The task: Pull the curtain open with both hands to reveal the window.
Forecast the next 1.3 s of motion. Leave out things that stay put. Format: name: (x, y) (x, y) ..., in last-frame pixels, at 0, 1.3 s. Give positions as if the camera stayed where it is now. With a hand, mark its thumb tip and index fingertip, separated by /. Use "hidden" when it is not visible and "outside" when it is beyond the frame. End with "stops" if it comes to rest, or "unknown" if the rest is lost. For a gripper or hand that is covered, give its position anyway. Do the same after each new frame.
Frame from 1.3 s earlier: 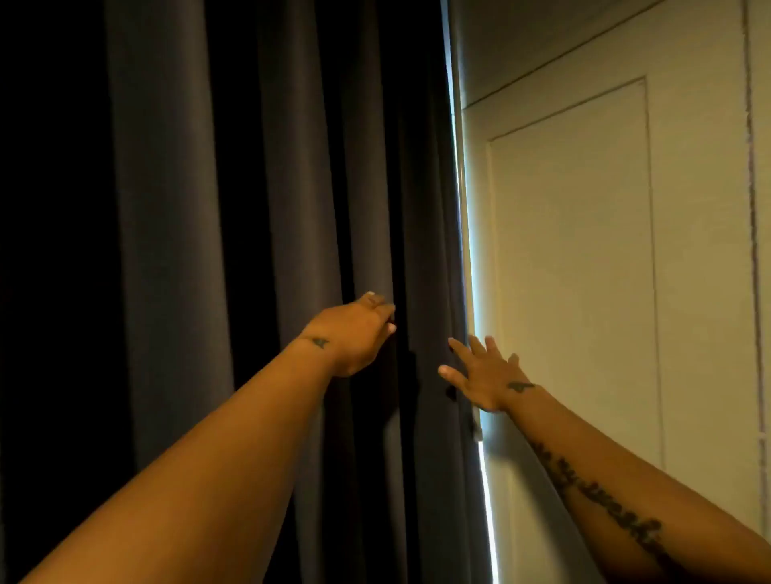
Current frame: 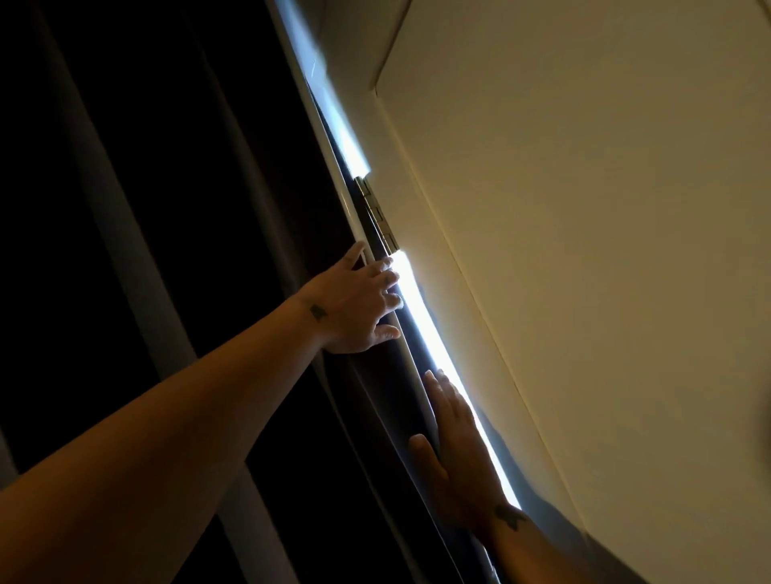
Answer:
dark purple-grey curtain: (205, 289) (166, 296)
white curtain wand: (379, 283) (327, 296)
left hand: (404, 329)/(406, 292) (354, 330)/(360, 285)
right hand: (415, 435)/(426, 370) (331, 447)/(368, 368)

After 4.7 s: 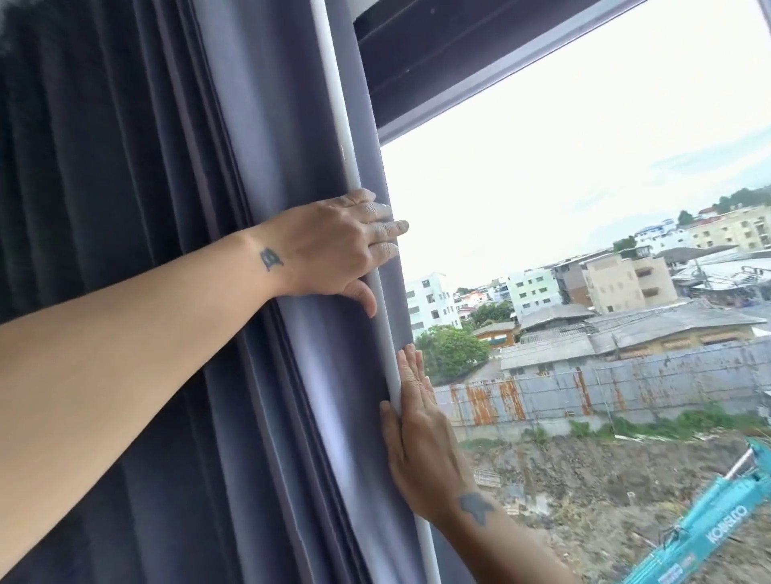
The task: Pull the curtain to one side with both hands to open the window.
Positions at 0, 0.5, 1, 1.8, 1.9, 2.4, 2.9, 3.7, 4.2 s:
dark purple-grey curtain: (217, 313) (195, 297) (128, 331) (66, 391) (64, 394) (31, 409) (37, 399) (26, 401) (15, 411)
white curtain wand: (376, 289) (340, 294) (243, 321) (153, 361) (145, 362) (103, 380) (89, 381) (42, 388) (25, 398)
left hand: (383, 302)/(382, 245) (344, 328)/(349, 276) (242, 356)/(265, 305) (144, 378)/(172, 332) (135, 379)/(161, 336) (96, 385)/(125, 333) (79, 392)/(98, 355) (32, 402)/(46, 371) (14, 406)/(27, 376)
right hand: (383, 400)/(400, 341) (335, 413)/(364, 364) (231, 437)/(273, 383) (134, 442)/(174, 400) (126, 441)/(167, 402) (96, 441)/(117, 411) (70, 442)/(107, 412) (36, 438)/(52, 415) (21, 441)/(34, 420)

